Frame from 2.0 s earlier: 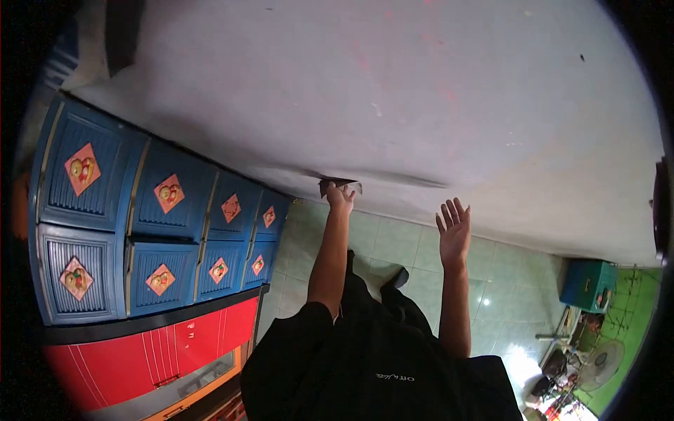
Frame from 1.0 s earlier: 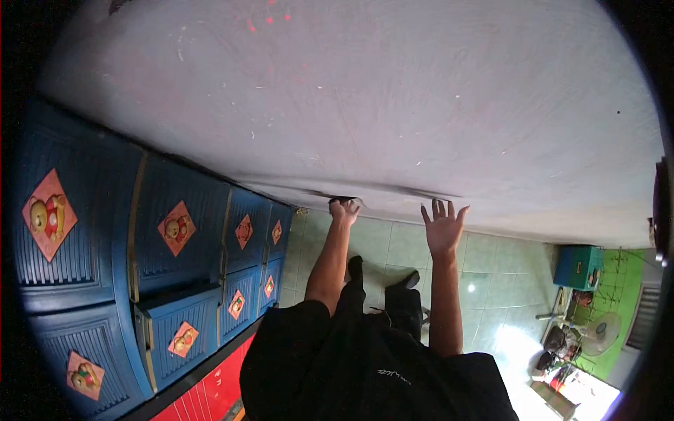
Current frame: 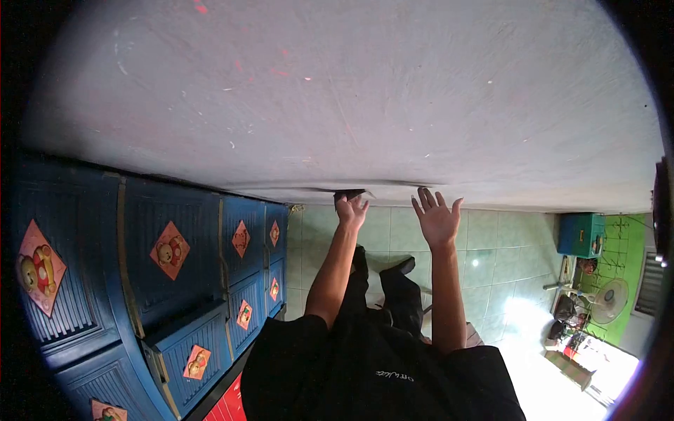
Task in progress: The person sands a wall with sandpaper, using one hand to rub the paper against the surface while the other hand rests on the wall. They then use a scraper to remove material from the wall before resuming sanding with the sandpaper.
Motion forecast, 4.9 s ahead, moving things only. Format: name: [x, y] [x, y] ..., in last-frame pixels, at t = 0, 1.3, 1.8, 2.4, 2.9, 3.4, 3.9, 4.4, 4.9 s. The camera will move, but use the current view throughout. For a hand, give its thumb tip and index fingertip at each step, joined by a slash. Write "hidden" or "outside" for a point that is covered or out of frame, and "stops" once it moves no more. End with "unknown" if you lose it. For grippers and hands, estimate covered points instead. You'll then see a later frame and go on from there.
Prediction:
folded sheet of sandpaper: [351, 194] [325, 195] [328, 190] [343, 189] [346, 192] [342, 189] [314, 186] [300, 184] [288, 180]
left hand: [342, 191]/[354, 184] [315, 187]/[323, 181] [317, 186]/[325, 177] [334, 184]/[343, 176] [330, 187]/[339, 176] [329, 186]/[341, 175] [300, 185]/[311, 171] [289, 181]/[302, 166] [277, 166]/[291, 159]
right hand: [465, 196]/[435, 189] [455, 191]/[421, 182] [455, 189]/[421, 181] [456, 187]/[418, 179] [457, 190]/[420, 183] [458, 186]/[421, 179] [455, 189]/[419, 180] [453, 186]/[418, 177] [449, 188]/[416, 183]

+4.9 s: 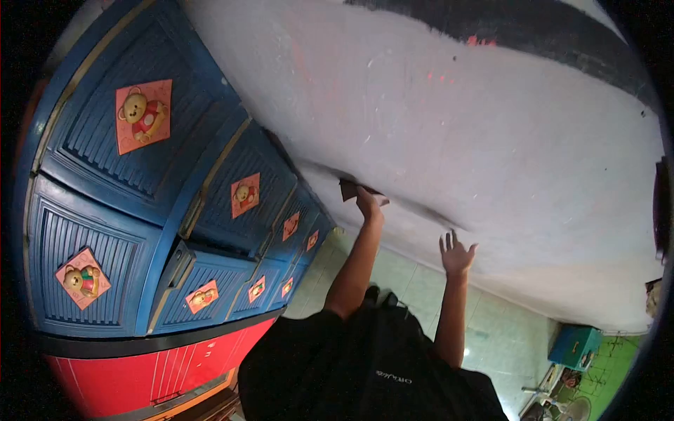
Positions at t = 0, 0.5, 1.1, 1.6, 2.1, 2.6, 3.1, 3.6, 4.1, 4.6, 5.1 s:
folded sheet of sandpaper: [361, 193] [362, 173] [376, 145] [372, 148] [397, 155] [383, 157] [378, 174] [375, 180] [374, 175] [376, 155] [367, 135]
left hand: [359, 177]/[369, 179] [379, 184]/[374, 164] [383, 165]/[379, 143] [382, 166]/[384, 148] [397, 178]/[404, 157] [391, 173]/[395, 158] [387, 188]/[390, 172] [380, 189]/[383, 175] [382, 187]/[384, 178] [386, 170]/[385, 157] [382, 158]/[375, 137]
right hand: [478, 241]/[455, 232] [451, 215]/[448, 209] [422, 192]/[423, 186] [424, 194]/[428, 188] [452, 205]/[454, 199] [471, 211]/[471, 205] [470, 205]/[469, 208] stops

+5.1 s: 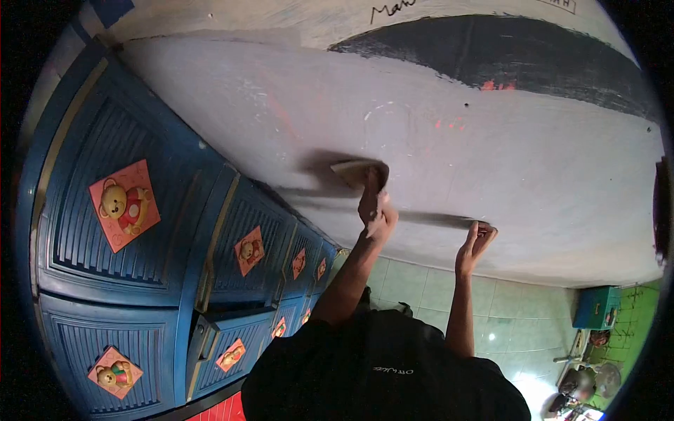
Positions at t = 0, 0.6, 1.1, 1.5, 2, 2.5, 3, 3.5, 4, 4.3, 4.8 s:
folded sheet of sandpaper: [365, 176] [375, 207] [370, 207] [350, 166] [345, 195] [352, 204] [357, 207] [371, 202] [379, 158] [401, 129] [416, 113]
left hand: [385, 196]/[375, 177] [384, 213]/[378, 195] [371, 220]/[367, 196] [361, 189]/[360, 174] [347, 209]/[346, 190] [359, 212]/[357, 193] [365, 214]/[362, 196] [379, 211]/[378, 192] [404, 176]/[399, 147] [432, 155]/[428, 119] [442, 142]/[451, 101]
right hand: [476, 221]/[477, 225] [470, 223]/[475, 223] [457, 220]/[470, 219] [449, 217]/[469, 218] [419, 215]/[457, 210] [418, 220]/[457, 213] [423, 226]/[457, 215] [423, 225]/[458, 214] [432, 229]/[459, 216] [467, 232]/[484, 221] [490, 233]/[504, 223]

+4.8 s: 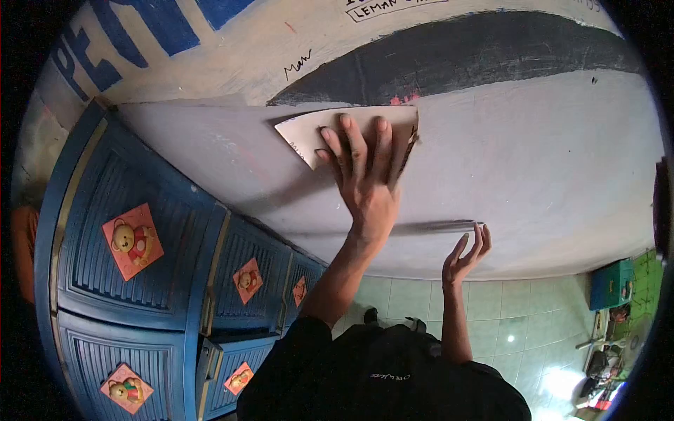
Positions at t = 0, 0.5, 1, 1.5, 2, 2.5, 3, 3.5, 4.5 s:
folded sheet of sandpaper: [353, 139] [360, 156] [357, 121] [393, 161] [384, 126] [413, 165] [446, 174] [460, 144] [451, 145]
left hand: [384, 158]/[379, 122] [396, 165]/[384, 132] [404, 141]/[382, 105] [429, 166]/[414, 134] [434, 141]/[409, 111] [452, 173]/[434, 143] [476, 179]/[471, 148] [496, 166]/[483, 132] [497, 163]/[478, 133]
right hand: [465, 235]/[476, 222] [475, 231]/[499, 221] unknown

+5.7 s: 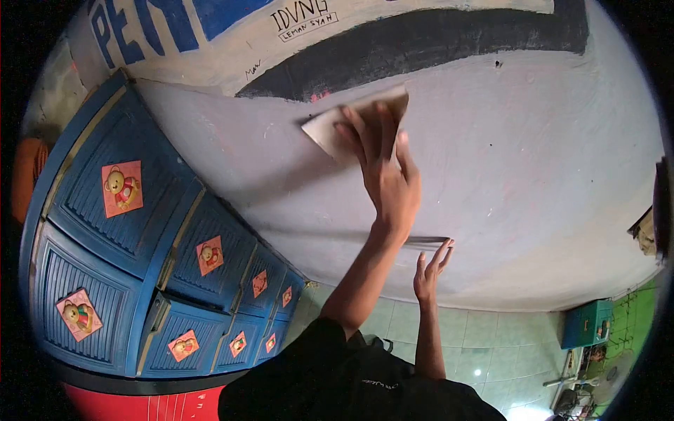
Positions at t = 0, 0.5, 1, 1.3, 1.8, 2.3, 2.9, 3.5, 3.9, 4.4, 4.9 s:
folded sheet of sandpaper: [359, 125] [376, 162] [367, 132] [367, 139] [375, 135] [382, 170] [373, 137] [362, 248] [477, 154] [467, 111] [471, 128]
left hand: [405, 142]/[387, 115] [407, 166]/[396, 140] [406, 154]/[393, 124] [406, 155]/[394, 125] [410, 152]/[402, 121] [411, 175]/[406, 147] [400, 164]/[397, 135] [348, 240]/[351, 233] [294, 207]/[300, 205] stops

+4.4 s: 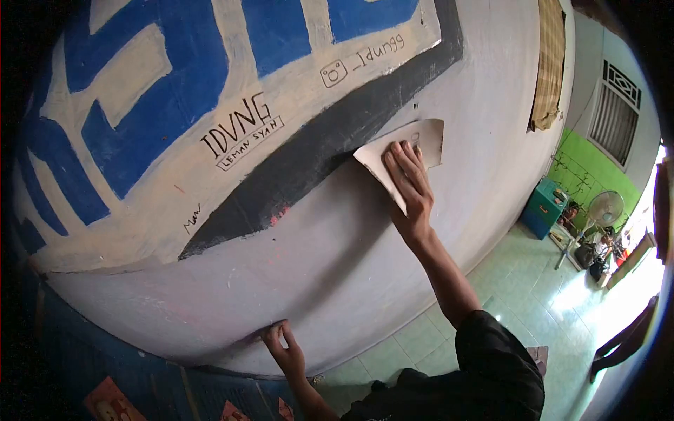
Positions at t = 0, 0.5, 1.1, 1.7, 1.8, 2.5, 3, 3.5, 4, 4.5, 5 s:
folded sheet of sandpaper: [402, 156] [410, 167] [414, 157] [416, 132] [414, 159] [412, 166] [417, 134] [418, 132] [414, 143] [416, 146] [420, 129]
right hand: [382, 184]/[386, 155] [392, 181]/[395, 154] [401, 172]/[399, 144] [406, 164]/[401, 128] [403, 174]/[399, 143] [407, 183]/[398, 148] [412, 160]/[409, 124] [412, 166]/[406, 131] [410, 164]/[402, 131] [409, 170]/[401, 134] [414, 157]/[406, 125]

